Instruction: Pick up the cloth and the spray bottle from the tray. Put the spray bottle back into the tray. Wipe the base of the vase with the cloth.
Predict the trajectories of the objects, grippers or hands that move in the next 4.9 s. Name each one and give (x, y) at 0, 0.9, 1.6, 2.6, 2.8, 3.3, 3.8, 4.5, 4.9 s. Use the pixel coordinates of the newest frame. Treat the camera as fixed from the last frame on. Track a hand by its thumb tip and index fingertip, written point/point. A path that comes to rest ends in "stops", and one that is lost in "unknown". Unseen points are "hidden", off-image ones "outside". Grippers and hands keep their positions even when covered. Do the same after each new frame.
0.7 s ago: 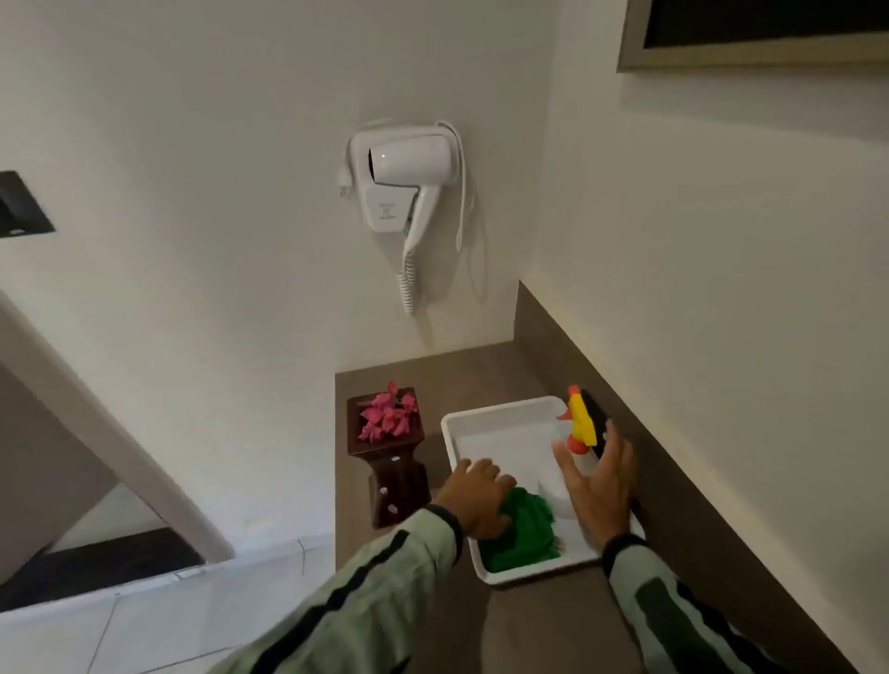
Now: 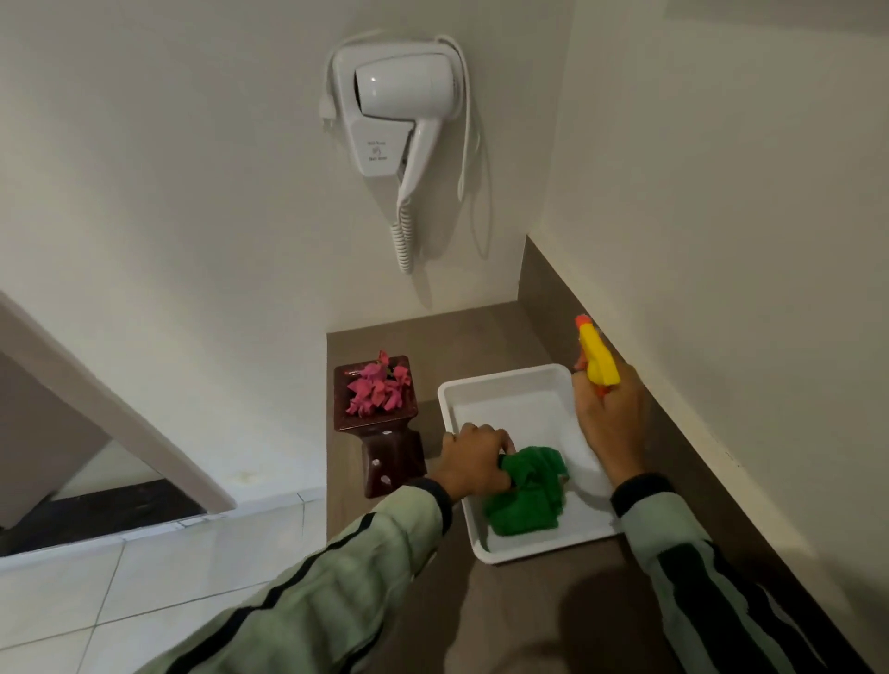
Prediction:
green cloth: (525, 491) (286, 561) (384, 618) (426, 466) (412, 468) (365, 486) (397, 486) (401, 481) (357, 465)
spray bottle with yellow trigger head: (597, 414) (526, 548) (560, 429) stops
left hand: (508, 478)/(507, 451) (270, 558)/(255, 543) (375, 611)/(371, 590) (369, 420)/(345, 338) (368, 424)/(361, 346) (369, 421)/(363, 352) stops
right hand: (579, 370)/(575, 366) (486, 466)/(498, 481) (565, 420)/(573, 419) (414, 498)/(451, 459) (403, 507)/(443, 458) (345, 528)/(381, 480) (388, 517)/(426, 479) (386, 493)/(413, 480) (338, 503)/(379, 455)

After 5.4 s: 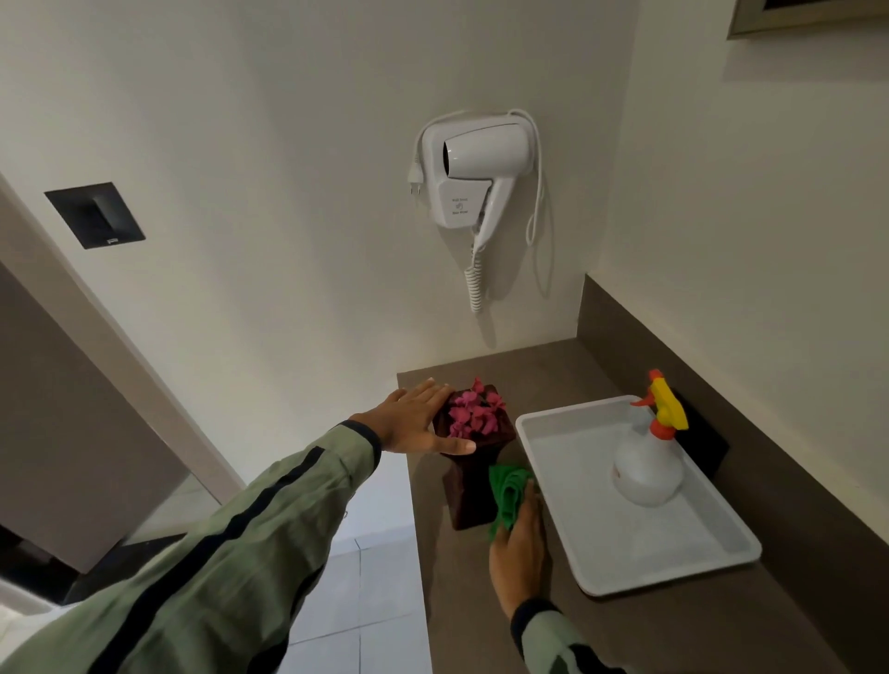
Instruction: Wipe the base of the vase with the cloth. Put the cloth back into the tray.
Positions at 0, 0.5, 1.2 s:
green cloth: (507, 495) (425, 526) (557, 518)
left hand: (470, 445)/(452, 385) (468, 446)/(449, 383) (514, 518)/(490, 500)
right hand: (503, 525)/(532, 484) (432, 564)/(433, 502) (577, 504)/(578, 489)

